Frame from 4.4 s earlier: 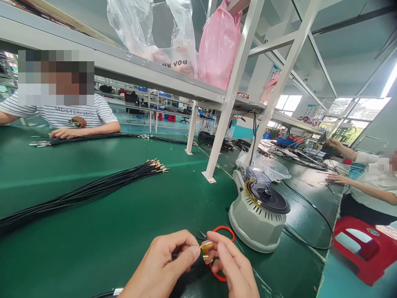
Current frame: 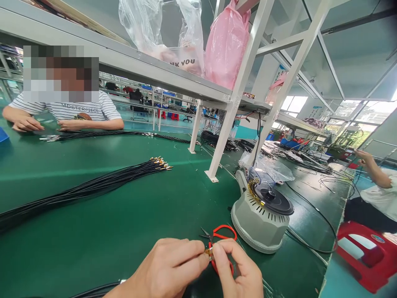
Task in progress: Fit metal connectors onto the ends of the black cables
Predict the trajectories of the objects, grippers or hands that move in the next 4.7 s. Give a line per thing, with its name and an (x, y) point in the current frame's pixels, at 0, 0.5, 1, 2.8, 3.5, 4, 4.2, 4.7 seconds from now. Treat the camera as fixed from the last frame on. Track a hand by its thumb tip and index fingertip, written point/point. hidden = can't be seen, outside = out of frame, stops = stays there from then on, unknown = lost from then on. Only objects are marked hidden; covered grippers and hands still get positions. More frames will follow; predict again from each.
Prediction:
black cable with metal connector: (208, 252) (211, 255) (209, 254) (217, 289) (219, 287) (210, 282) (210, 282) hidden
black cable with metal connector: hidden hidden hidden (211, 259) (211, 259) (207, 252) (213, 259) (215, 271)
left hand: (198, 262)/(210, 270) (214, 250)/(209, 265) (210, 253)/(204, 275) (218, 286)/outside (223, 288)/outside (197, 257)/(196, 264) (199, 264)/(198, 277) (221, 269)/(211, 294)

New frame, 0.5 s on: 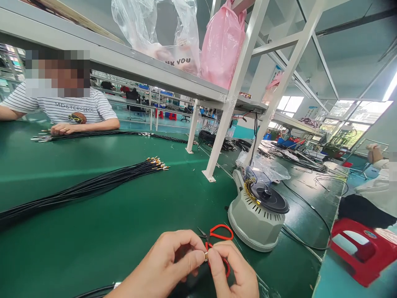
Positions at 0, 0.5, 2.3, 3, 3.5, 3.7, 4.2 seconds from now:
black cable with metal connector: (206, 256) (204, 255) (212, 289) (214, 288) (206, 283) (206, 283) hidden
black cable with metal connector: hidden hidden (207, 260) (207, 260) (203, 252) (209, 259) (211, 271)
left hand: (210, 250)/(204, 266) (206, 254)/(200, 276) (214, 287)/outside (218, 288)/outside (194, 258)/(193, 265) (195, 264)/(194, 278) (217, 269)/(207, 295)

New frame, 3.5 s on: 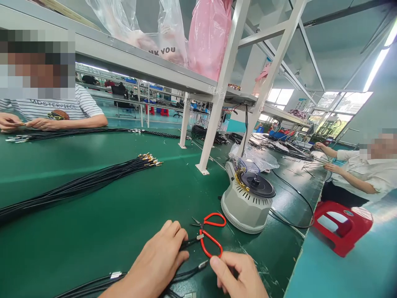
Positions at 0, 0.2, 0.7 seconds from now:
black cable with metal connector: (196, 239) (202, 245) (203, 255)
left hand: (187, 245)/(187, 251) (189, 251)/(188, 262) (207, 252)/(199, 275)
right hand: (212, 253)/(216, 279) (209, 241)/(206, 242) (208, 247)/(205, 245)

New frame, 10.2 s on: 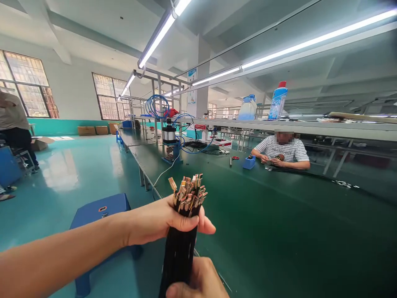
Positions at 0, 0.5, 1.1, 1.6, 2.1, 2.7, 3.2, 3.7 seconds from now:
bundle of black cables with connectors: (182, 240) (185, 251) (207, 256) (216, 247) (200, 209) (209, 204) (203, 207) (220, 214)
left hand: (202, 219)/(201, 222) (207, 228)/(202, 230) (229, 236)/(220, 233) (239, 228)/(233, 226) (221, 159)/(218, 167) (230, 140)/(223, 148) (234, 140)/(227, 147) (233, 141)/(230, 155)

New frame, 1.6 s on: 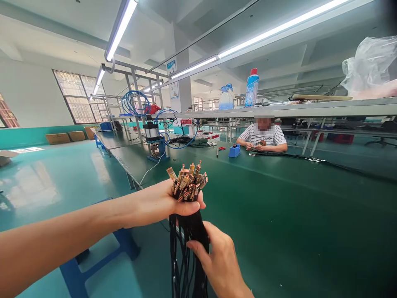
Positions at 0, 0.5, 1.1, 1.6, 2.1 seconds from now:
bundle of black cables with connectors: (189, 228) (171, 196) (174, 189) (171, 194) (178, 195)
left hand: (203, 206)/(201, 206) (177, 146)/(179, 154) (183, 127)/(178, 136) (185, 126)/(183, 134) (187, 128)/(183, 140)
right hand: (192, 245)/(193, 241) (200, 252)/(200, 256) (171, 275)/(178, 247) (189, 261)/(187, 250) unknown

